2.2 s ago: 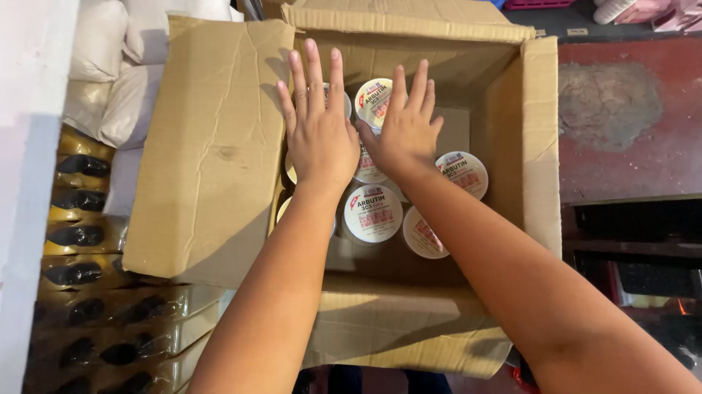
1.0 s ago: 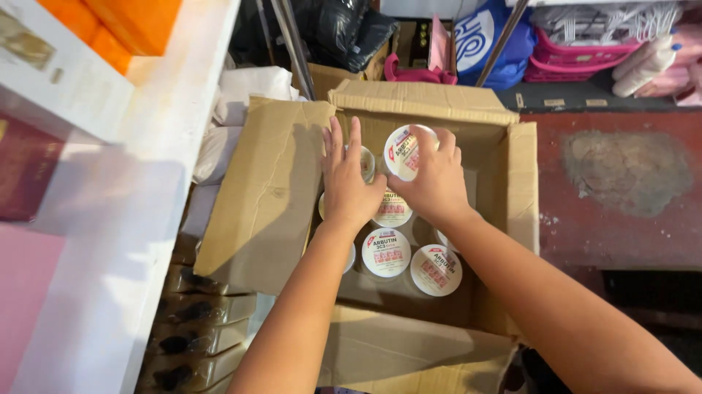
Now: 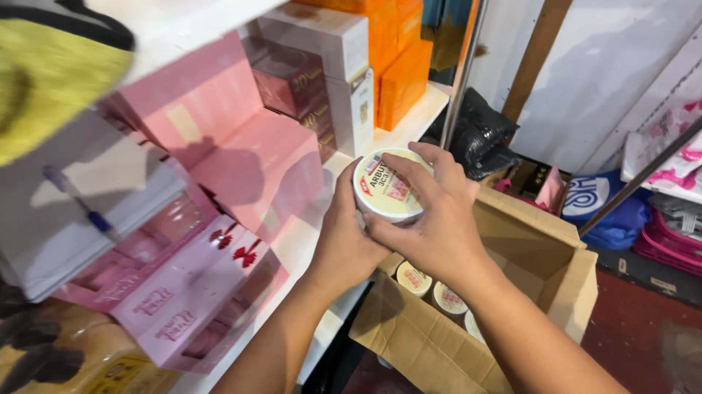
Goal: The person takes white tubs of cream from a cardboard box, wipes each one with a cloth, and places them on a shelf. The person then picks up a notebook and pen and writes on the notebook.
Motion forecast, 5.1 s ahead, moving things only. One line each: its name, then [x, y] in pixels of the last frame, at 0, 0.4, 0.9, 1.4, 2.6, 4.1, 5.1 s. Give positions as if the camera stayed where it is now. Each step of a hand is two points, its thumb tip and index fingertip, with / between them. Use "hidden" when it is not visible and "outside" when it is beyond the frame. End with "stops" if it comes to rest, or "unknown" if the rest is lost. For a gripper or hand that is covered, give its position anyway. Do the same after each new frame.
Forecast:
white and yellow Arbutin cream tub: [393, 189] [288, 178] [251, 165] [220, 153] hidden outside [4, 273]
grey and yellow cloth: [49, 77] [49, 77] [49, 77] [49, 77] outside [74, 155] [225, 129]
left hand: [403, 229]/[366, 160] [323, 223]/[267, 143] [304, 214]/[217, 133] [321, 193]/[67, 89] unknown
right hand: [373, 225]/[388, 160] [263, 227]/[281, 143] [233, 228]/[234, 125] [256, 217]/[201, 43] unknown

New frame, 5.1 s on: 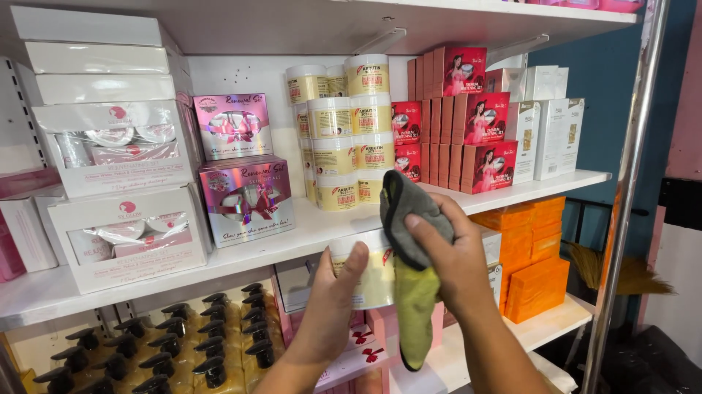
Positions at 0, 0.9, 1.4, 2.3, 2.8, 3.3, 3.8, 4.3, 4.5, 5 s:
white and yellow Arbutin cream tub: [365, 269] [338, 249] [308, 272] [284, 195] [334, 145] [353, 62] [341, 65] [339, 89] stops
grey and yellow cloth: [416, 257] [386, 288] [405, 244] [401, 202] [408, 224] stops
left hand: [360, 244]/[369, 235] [284, 239]/[342, 230] [268, 256]/[289, 252] [284, 199]/[275, 195] [335, 147]/[323, 145] [344, 92]/[319, 79] [340, 100]/[322, 93] [354, 117]/[337, 94] [354, 123]/[331, 96] [353, 130]/[332, 97]
right hand: [412, 223]/[409, 203] [361, 331]/[364, 299] [397, 246]/[431, 206] [379, 181]/[407, 161] [368, 186]/[372, 140] [351, 115]/[389, 64] [341, 100]/[369, 74] [366, 116]/[374, 90] [369, 121]/[375, 92] [369, 125]/[374, 92]

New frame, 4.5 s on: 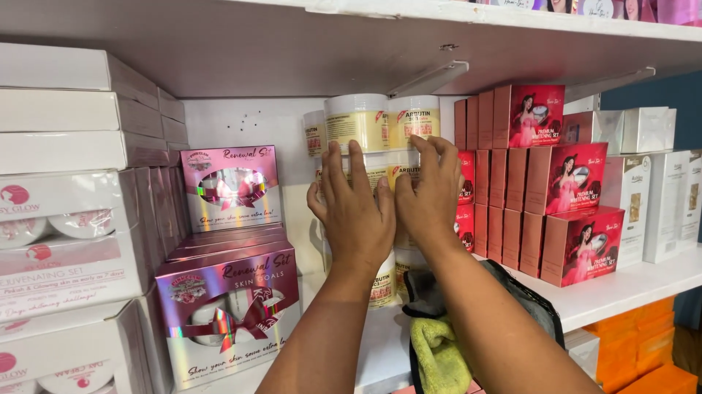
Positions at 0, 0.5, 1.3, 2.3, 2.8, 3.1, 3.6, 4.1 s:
grey and yellow cloth: [458, 332] [458, 332] [458, 332] [488, 306] [523, 349] outside outside outside
left hand: [383, 182]/[351, 144] [381, 191]/[352, 145] [385, 219]/[355, 163] [429, 346]/[405, 282] [457, 357]/[424, 289] outside/[499, 348] outside outside
right hand: [404, 177]/[414, 138] [404, 182]/[411, 138] [406, 225]/[419, 162] [438, 329]/[473, 259] [528, 386]/[558, 332] outside unknown

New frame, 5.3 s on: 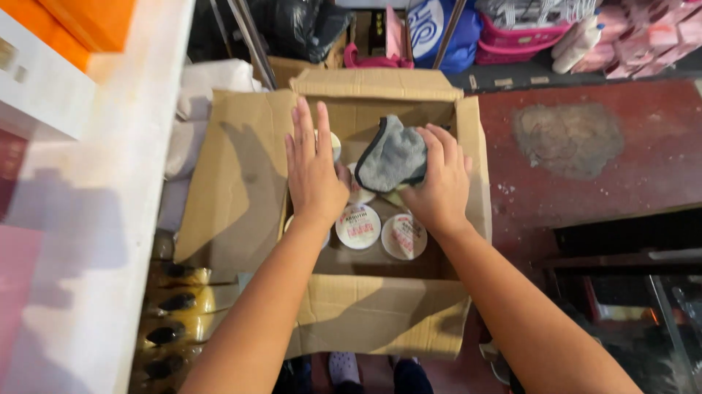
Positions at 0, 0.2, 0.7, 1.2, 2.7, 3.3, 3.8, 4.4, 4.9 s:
white and yellow Arbutin cream tub: [359, 185] [359, 185] [359, 185] [361, 166] outside hidden hidden hidden hidden
grey and yellow cloth: [393, 160] [396, 163] [398, 171] [403, 169] outside outside outside [88, 371] outside
left hand: [336, 166]/[319, 104] [349, 168]/[333, 109] [366, 194]/[356, 144] [368, 186]/[341, 152] outside unknown
right hand: [411, 186]/[419, 131] [410, 189]/[422, 137] [408, 198]/[417, 148] [407, 196]/[426, 152] outside outside outside outside unknown

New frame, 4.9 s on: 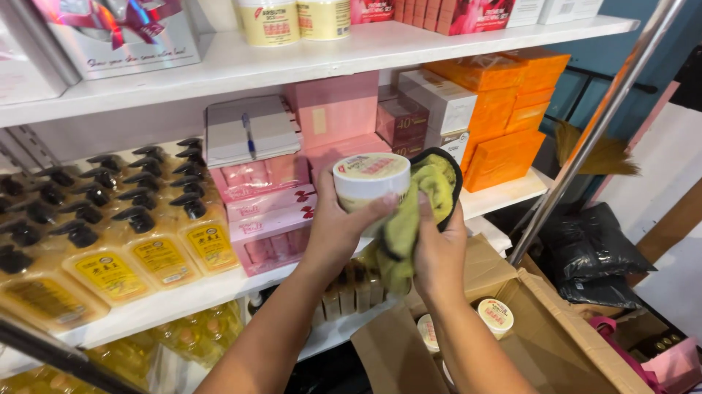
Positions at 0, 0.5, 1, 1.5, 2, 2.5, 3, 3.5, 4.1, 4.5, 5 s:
white and yellow Arbutin cream tub: [373, 189] [337, 195] [280, 145] [302, 9] [313, 25] [323, 21] [329, 24] [329, 27] [310, 22] stops
grey and yellow cloth: [419, 213] [389, 173] [337, 116] outside [370, 42] [370, 43] [377, 44] [374, 47] [374, 67] [415, 125] [504, 238]
left hand: [389, 201]/[355, 165] [347, 180]/[328, 166] [301, 132]/[279, 115] [337, 12]/outside [315, 49]/[280, 1] [312, 51]/[296, 23] [316, 57]/[303, 26] [313, 61]/[304, 33] [321, 66]/outside [363, 98]/[357, 20] [458, 183]/[490, 140]
right hand: [429, 198]/[423, 185] [380, 160]/[382, 147] [338, 143]/[354, 79] [375, 29]/outside [329, 44]/[362, 20] [342, 39]/[371, 15] [354, 42]/[377, 14] [349, 47]/[379, 10] [384, 97]/[382, 48] [419, 162]/[429, 74] [506, 288]/[530, 199]

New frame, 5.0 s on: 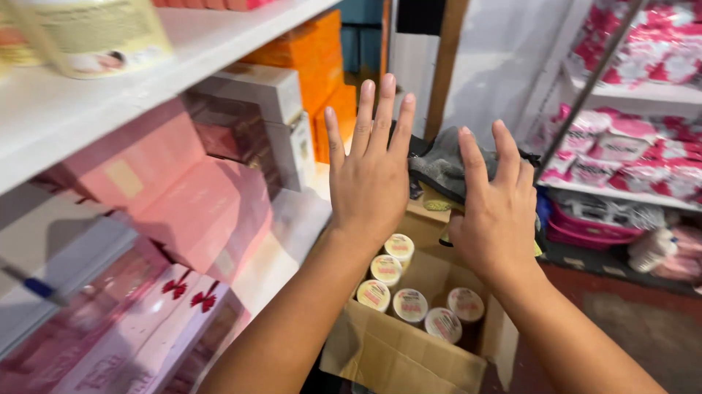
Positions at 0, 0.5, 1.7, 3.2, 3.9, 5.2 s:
white and yellow Arbutin cream tub: [399, 250] [399, 250] [399, 250] [424, 224] [339, 228] [265, 302]
grey and yellow cloth: [455, 175] [508, 210] [467, 256] [465, 226] [390, 249] [224, 288]
left hand: [390, 149]/[405, 95] [464, 177]/[468, 138] [427, 235]/[427, 215] [445, 227]/[418, 195] [360, 241]/[323, 207] [240, 360]/[235, 263]
right hand: [473, 214]/[466, 132] [516, 244]/[514, 177] [445, 256]/[436, 224] [462, 243]/[475, 206] [389, 284]/[419, 214] [219, 291]/[146, 255]

